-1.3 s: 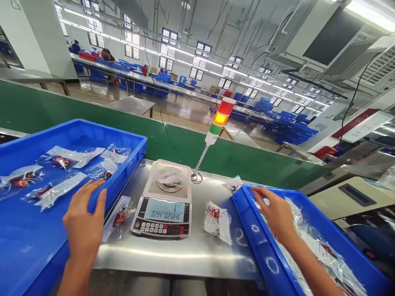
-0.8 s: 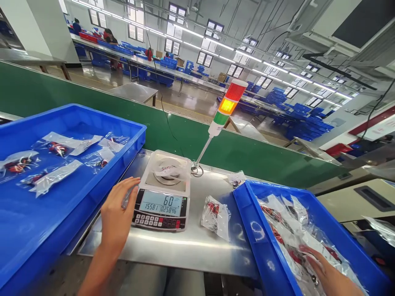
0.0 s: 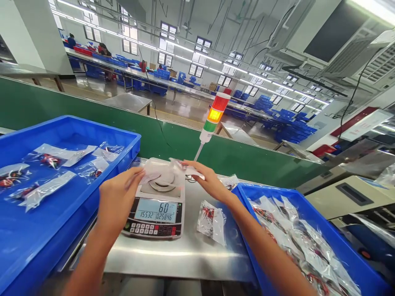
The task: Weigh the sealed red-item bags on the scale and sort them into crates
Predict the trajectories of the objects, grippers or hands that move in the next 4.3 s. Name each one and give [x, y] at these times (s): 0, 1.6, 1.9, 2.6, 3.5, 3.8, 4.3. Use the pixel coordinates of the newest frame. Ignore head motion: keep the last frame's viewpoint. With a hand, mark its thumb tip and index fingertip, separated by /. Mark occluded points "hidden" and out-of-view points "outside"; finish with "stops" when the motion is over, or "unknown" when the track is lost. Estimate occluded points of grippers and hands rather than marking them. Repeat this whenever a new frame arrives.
sealed bag of red items: [154, 171] outside outside hidden hidden hidden hidden
sealed bag of red items: [187, 169] [164, 176] [122, 184] [231, 243] [227, 221] hidden hidden
sealed bag of red items: hidden [205, 174] [166, 170] [166, 170] [170, 167] [212, 223] [229, 225]
left hand: [141, 172]/[145, 171] [153, 170]/[160, 170] [107, 174]/[110, 175] [171, 242]/[174, 250] [181, 160]/[181, 165] [228, 197]/[226, 203] [213, 245]/[214, 241]
right hand: [190, 175]/[181, 165] [216, 174]/[211, 170] [186, 168]/[186, 163] [238, 239]/[234, 241] [243, 225]/[237, 227] [228, 216]/[224, 218] [289, 225]/[294, 224]

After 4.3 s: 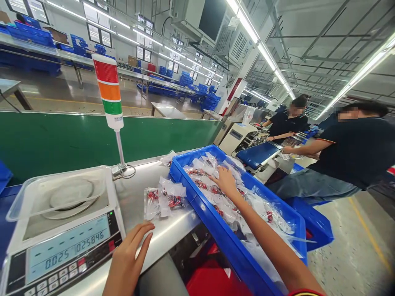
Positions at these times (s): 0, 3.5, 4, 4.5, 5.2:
sealed bag of red items: hidden hidden hidden [199, 188] [70, 182]
sealed bag of red items: hidden hidden hidden [209, 204] [116, 187]
left hand: [149, 236]/[153, 229] outside unknown
right hand: [209, 174]/[211, 172] [214, 181]/[213, 179] [230, 193]/[223, 189] [213, 195]/[210, 190] [109, 175]/[107, 175]

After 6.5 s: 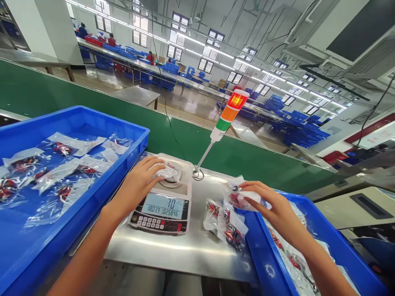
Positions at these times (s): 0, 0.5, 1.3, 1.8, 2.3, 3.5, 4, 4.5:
sealed bag of red items: [242, 197] [250, 209] [174, 174] [174, 174] [174, 175] hidden hidden hidden
sealed bag of red items: hidden hidden hidden [332, 283] [324, 218] [176, 174] [119, 136] hidden
sealed bag of red items: hidden hidden hidden hidden hidden [277, 199] [174, 174] [174, 174]
left hand: [164, 174]/[168, 169] [162, 174]/[168, 171] [131, 162]/[132, 155] [160, 175]/[163, 171] [174, 171]/[179, 171] [177, 176]/[179, 179] [110, 121]/[104, 124] [166, 171]/[168, 166]
right hand: [245, 195]/[238, 193] [261, 207]/[258, 205] unknown

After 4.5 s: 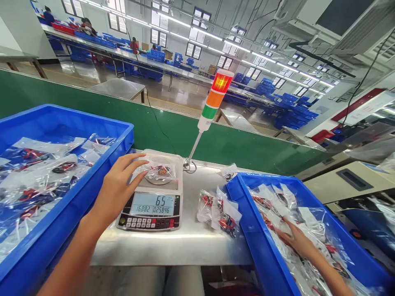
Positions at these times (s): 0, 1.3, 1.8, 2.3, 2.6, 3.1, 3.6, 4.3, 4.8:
sealed bag of red items: hidden [159, 167] [159, 167] [163, 166] [136, 136] hidden hidden hidden hidden
sealed bag of red items: hidden hidden [289, 224] [323, 208] [199, 154] [162, 161] [162, 161] [143, 128] hidden
sealed bag of red items: hidden hidden hidden hidden hidden hidden hidden [174, 148] [149, 168]
left hand: [146, 170]/[149, 164] [101, 166]/[105, 157] [149, 179]/[156, 177] [165, 171]/[170, 171] [109, 126]/[111, 126] [100, 152]/[102, 145] [162, 144]/[164, 140] [132, 123]/[129, 121] [114, 154]/[115, 147]

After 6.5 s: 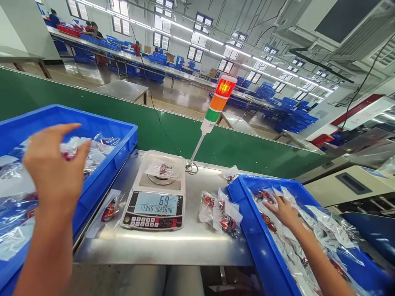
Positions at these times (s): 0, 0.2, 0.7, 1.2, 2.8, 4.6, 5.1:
sealed bag of red items: [163, 170] [163, 170] [163, 170] [151, 154] [212, 215] stops
sealed bag of red items: hidden [270, 216] [295, 202] [195, 164] [208, 187] stops
sealed bag of red items: hidden hidden hidden hidden hidden [300, 248] [242, 217]
right hand: [263, 196]/[266, 196] [267, 209]/[267, 208] [317, 205]/[307, 202] [216, 171]/[211, 164] [313, 239]/[306, 243] [301, 244]/[295, 238] unknown

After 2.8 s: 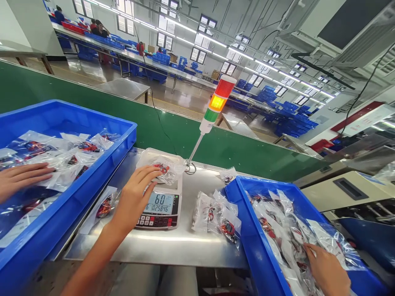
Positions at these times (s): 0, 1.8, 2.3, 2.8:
sealed bag of red items: hidden [295, 254] [237, 220] [158, 173]
left hand: [154, 182]/[161, 175] [167, 209]/[176, 204] [147, 167]/[155, 167] unknown
right hand: [308, 246]/[301, 249] [296, 250]/[291, 243] unknown

